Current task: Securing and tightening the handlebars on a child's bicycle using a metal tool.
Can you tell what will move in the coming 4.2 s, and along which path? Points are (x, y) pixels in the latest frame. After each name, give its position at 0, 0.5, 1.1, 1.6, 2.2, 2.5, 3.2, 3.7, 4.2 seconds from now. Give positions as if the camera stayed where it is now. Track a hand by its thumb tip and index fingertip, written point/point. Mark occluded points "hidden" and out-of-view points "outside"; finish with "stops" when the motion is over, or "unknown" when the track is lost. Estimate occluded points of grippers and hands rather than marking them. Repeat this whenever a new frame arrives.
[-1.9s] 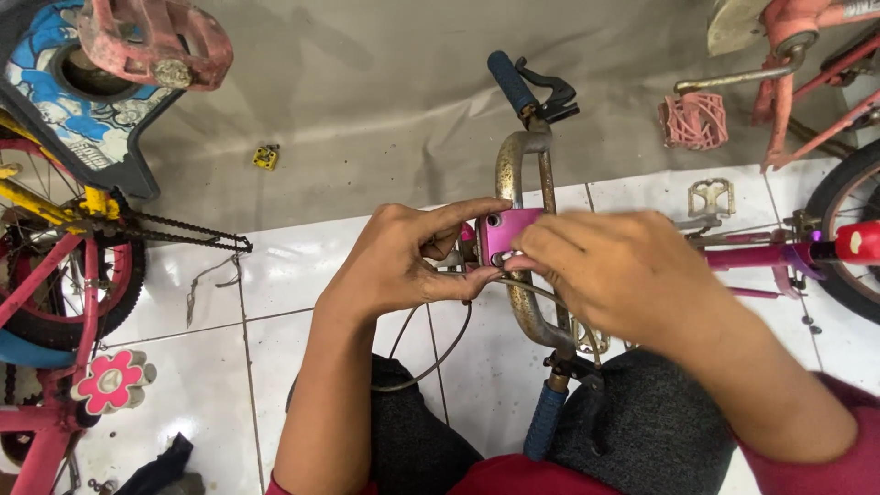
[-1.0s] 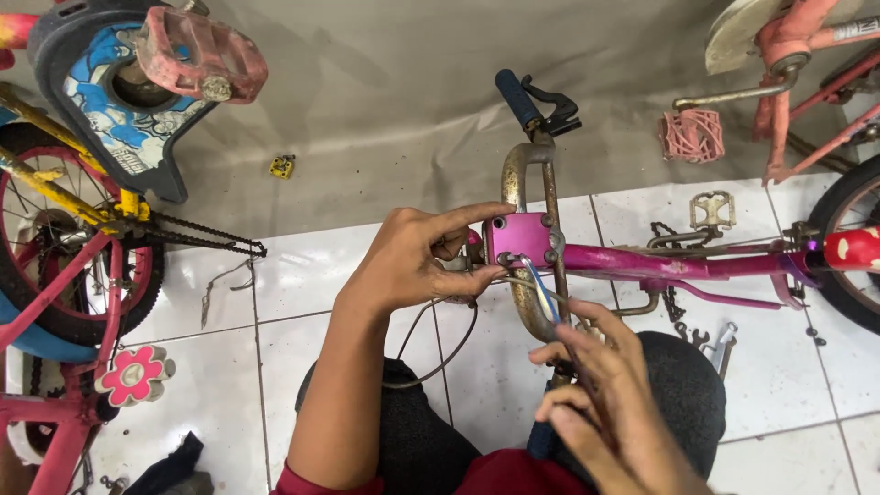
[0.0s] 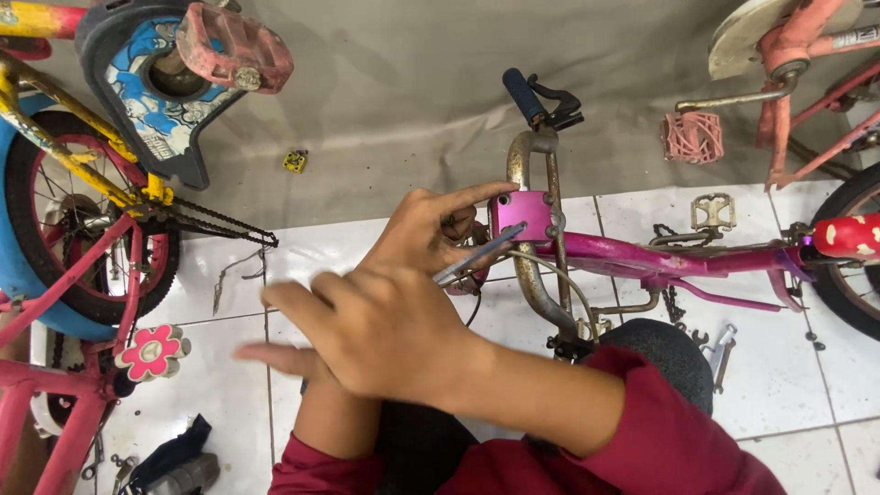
long silver hex key: (465, 260) (508, 195) (544, 176) (577, 233) (540, 316) (495, 279) (475, 92) (583, 194) hidden
bicycle handlebar with pink clamp: (524, 217) (532, 230) (530, 215) (512, 199) (516, 212) (515, 208) (507, 226) (511, 210) (514, 208)
left hand: (498, 249)/(512, 189) (501, 264)/(503, 225) (500, 253)/(507, 191) (493, 247)/(495, 185) (493, 249)/(498, 186) (494, 248)/(498, 183) (489, 261)/(483, 208) (496, 251)/(496, 188) (492, 250)/(494, 185)
right hand: (247, 345)/(281, 291) (438, 84)/(411, 69) (572, 82)/(565, 60) (645, 258)/(628, 262) (511, 381)/(486, 359) (359, 391)/(369, 372) (471, 99)/(445, 56) (533, 227)/(530, 197) (533, 257)/(509, 204)

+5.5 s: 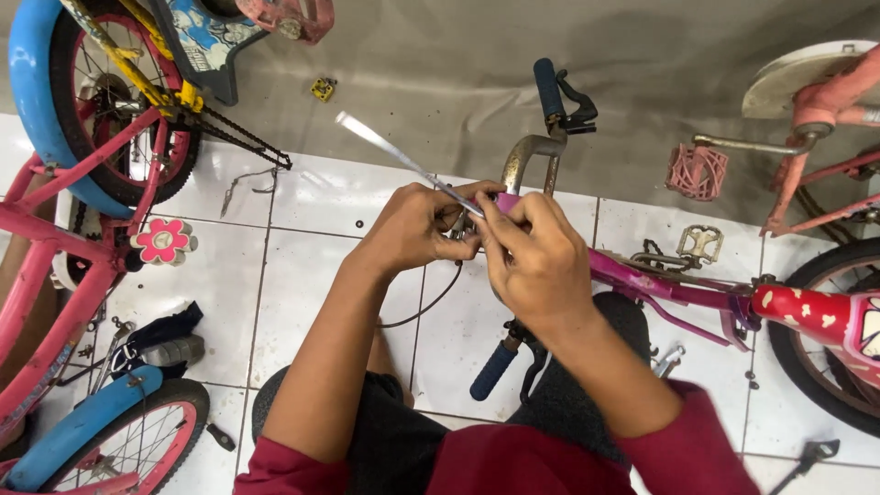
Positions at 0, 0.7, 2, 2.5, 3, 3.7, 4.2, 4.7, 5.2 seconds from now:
long silver hex key: (410, 164) hidden (465, 329) (402, 274) (474, 220) (574, 144) (558, 148) stops
bicycle handlebar with pink clamp: (506, 209) (497, 218) (504, 220) (501, 220) (507, 226) stops
left hand: (472, 250)/(481, 210) (478, 252)/(493, 195) (473, 256)/(493, 196) (476, 262)/(492, 193) (479, 264)/(493, 206) (482, 256)/(492, 202) (481, 249)/(476, 232) (466, 220)/(457, 248) (464, 205)/(475, 235)
right hand: (475, 223)/(475, 207) (508, 227)/(497, 223) (490, 270)/(480, 238) (467, 245)/(476, 234) (532, 236)/(510, 237) (567, 216)/(536, 226) (557, 216)/(531, 226) stops

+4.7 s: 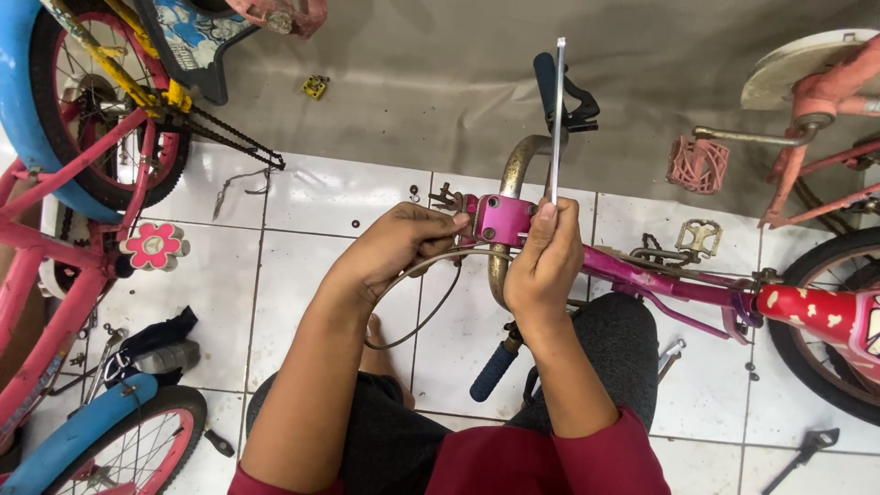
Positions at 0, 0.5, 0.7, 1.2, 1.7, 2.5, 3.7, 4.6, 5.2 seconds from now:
long silver hex key: (557, 135) (558, 131) (556, 131) (557, 134) (558, 132) (558, 130) (556, 131) (552, 128) (451, 113)
left hand: (461, 215)/(452, 244) (459, 199)/(471, 230) (461, 200)/(469, 230) (468, 217)/(479, 225) (477, 220)/(481, 226) (463, 215)/(474, 213) (504, 216)/(533, 188) (494, 220)/(500, 190) (493, 224)/(493, 200)
right hand: (552, 211)/(530, 218) (551, 210)/(529, 215) (550, 210)/(529, 213) (552, 211)/(530, 216) (553, 208)/(533, 211) (554, 209)/(533, 210) (556, 212)/(534, 211) (560, 210)/(531, 210) (506, 172)/(505, 165)

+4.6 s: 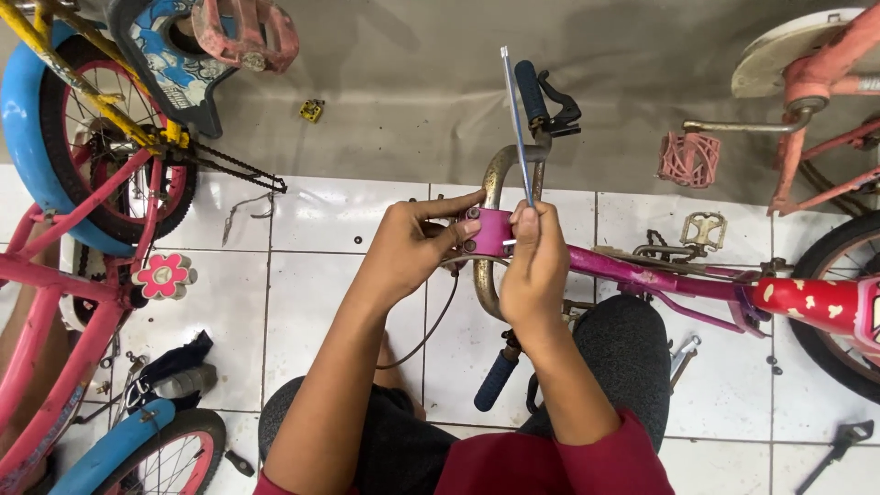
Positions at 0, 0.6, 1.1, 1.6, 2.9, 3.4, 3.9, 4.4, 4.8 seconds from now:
long silver hex key: (520, 140) (419, 135) (375, 171) (443, 113) (533, 134) (502, 228) (474, 314) (396, 249) (489, 148)
left hand: (473, 231)/(478, 202) (473, 235)/(473, 212) (464, 228)/(468, 211) (458, 234)/(471, 208) (460, 233)/(471, 211) (466, 233)/(477, 214) (464, 228)/(476, 210) (461, 243)/(466, 229) (469, 244)/(478, 220)
right hand: (533, 218)/(508, 220) (474, 186)/(474, 179) (448, 198)/(456, 189) (468, 181)/(469, 162) (468, 223)/(489, 195) (468, 222)/(493, 236) (490, 312)/(454, 291) (387, 247)/(393, 241) (468, 157)/(495, 88)

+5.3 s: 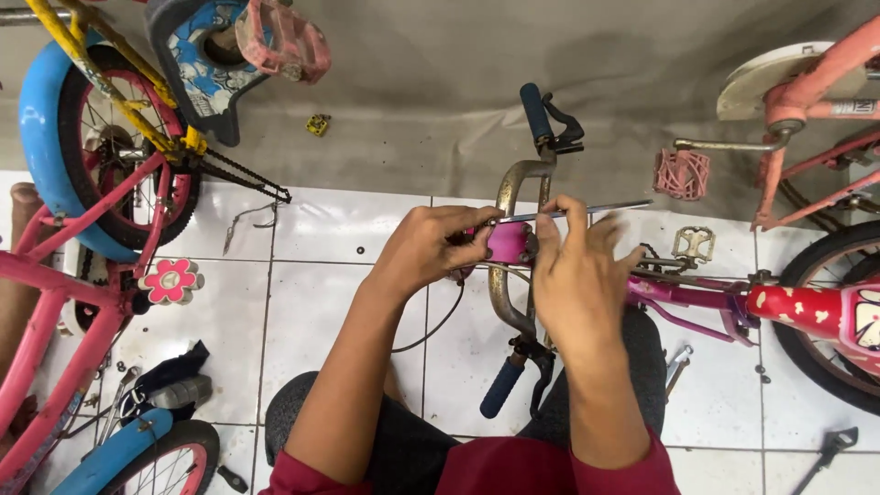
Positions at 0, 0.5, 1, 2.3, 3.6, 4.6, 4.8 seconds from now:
long silver hex key: (572, 212) (540, 239) (542, 236) (448, 263) (405, 144) (525, 286) (559, 265)
left hand: (488, 238)/(499, 216) (490, 233)/(501, 214) (504, 298)/(503, 210) (515, 267)/(498, 202) (507, 231)/(491, 185) (517, 265)/(509, 195) (513, 259)/(499, 186)
right hand: (543, 215)/(548, 204) (561, 241)/(570, 250) (560, 244)/(555, 253) (403, 277)/(401, 240) (405, 145)/(422, 164) (510, 379)/(493, 317) (603, 298)/(587, 279)

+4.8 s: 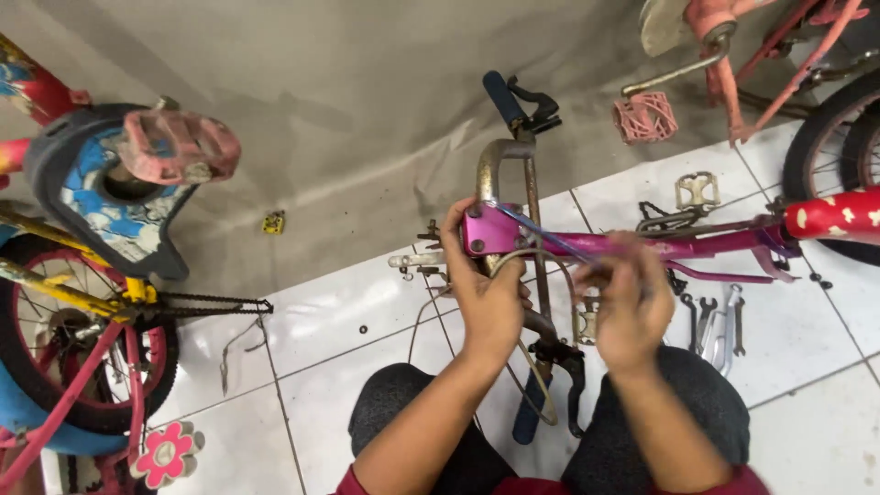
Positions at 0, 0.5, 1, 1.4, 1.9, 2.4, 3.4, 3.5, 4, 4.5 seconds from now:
long silver hex key: (567, 246) (525, 167) (377, 213) (559, 270) (576, 273) (585, 277) (636, 234) (659, 225) (594, 250) (571, 250)
left hand: (514, 260)/(466, 191) (524, 270)/(476, 222) (523, 264)/(477, 227) (517, 267)/(473, 229) (518, 264)/(475, 226) (522, 262)/(477, 227) (524, 261)/(478, 227) (525, 261)/(477, 227) (525, 263)/(475, 235) (523, 266)/(468, 231)
right hand: (631, 261)/(603, 247) (553, 107)/(529, 101) (461, 211)/(437, 201) (497, 237)/(523, 231) (492, 222)/(542, 234) (509, 207)/(559, 238) (548, 155)/(592, 196) (557, 151)/(603, 177) (537, 193)/(503, 198) (502, 218)/(484, 201)

